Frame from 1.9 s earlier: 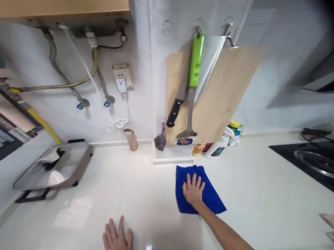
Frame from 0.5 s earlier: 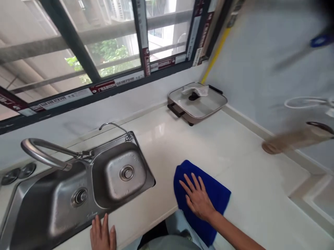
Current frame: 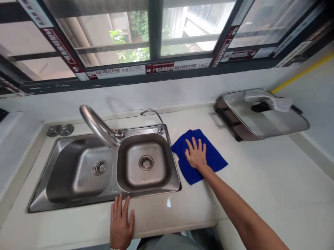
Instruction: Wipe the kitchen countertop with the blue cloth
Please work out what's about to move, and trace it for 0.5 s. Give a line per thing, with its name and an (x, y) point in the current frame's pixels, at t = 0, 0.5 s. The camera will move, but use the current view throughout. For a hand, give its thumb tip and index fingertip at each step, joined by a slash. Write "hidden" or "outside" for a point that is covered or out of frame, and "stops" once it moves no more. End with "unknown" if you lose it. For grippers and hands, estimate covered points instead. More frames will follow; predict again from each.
blue cloth: (198, 156) (198, 176)
right hand: (186, 150)/(187, 139) (184, 171)/(186, 159)

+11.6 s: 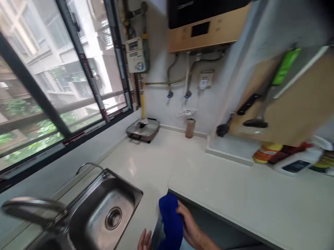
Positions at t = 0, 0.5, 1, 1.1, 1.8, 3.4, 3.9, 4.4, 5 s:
blue cloth: (171, 222) (228, 191) (280, 193) (285, 192) (260, 171) outside (261, 180) (248, 183) (246, 183)
right hand: (175, 209)/(169, 202) (230, 198)/(230, 198) (301, 192)/(291, 190) (314, 194)/(303, 191) (304, 187)/(309, 200) outside (245, 167)/(254, 164) (263, 186)/(263, 180) (286, 204)/(281, 204)

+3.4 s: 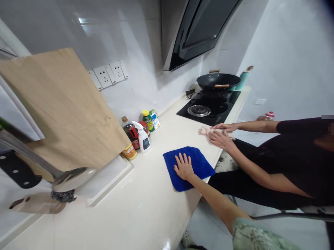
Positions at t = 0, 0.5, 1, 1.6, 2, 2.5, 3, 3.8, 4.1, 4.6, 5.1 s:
blue cloth: (187, 167) (149, 190) (146, 217) (145, 219) (143, 223) (144, 223) (142, 227) (151, 222) (152, 218) (156, 221) (150, 182)
right hand: (175, 166)/(176, 156) (134, 194)/(136, 180) (152, 204)/(149, 194) (167, 198)/(167, 198) (166, 200)/(164, 200) (153, 192)/(148, 185) (150, 192)/(147, 192) (175, 215)/(173, 213) (151, 214)/(145, 202) (159, 217)/(150, 204) (151, 182)/(148, 169)

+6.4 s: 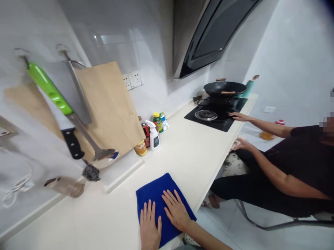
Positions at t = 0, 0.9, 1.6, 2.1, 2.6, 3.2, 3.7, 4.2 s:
blue cloth: (162, 209) (129, 239) (125, 225) (119, 242) outside (88, 224) (89, 209) (88, 207)
left hand: (156, 219)/(154, 203) (144, 222)/(139, 209) (139, 205)/(132, 196) (130, 227)/(126, 214) (100, 248)/(94, 236) (103, 203)/(98, 197) (102, 190)/(100, 184) (100, 190)/(99, 184)
right hand: (168, 208)/(161, 196) (186, 192)/(182, 185) (185, 192)/(182, 185) (186, 195)/(184, 187) (186, 197)/(184, 189) (185, 197)/(184, 189) unknown

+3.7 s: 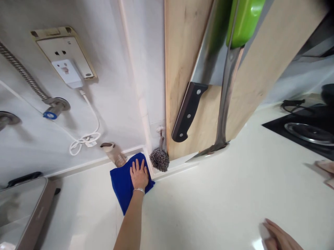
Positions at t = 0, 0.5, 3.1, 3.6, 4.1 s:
blue cloth: (130, 182) (129, 179) outside (138, 236) (137, 227)
left hand: (145, 168)/(143, 161) (144, 168)/(142, 160) outside/(142, 245) (147, 221)/(143, 205) (137, 219)/(130, 204)

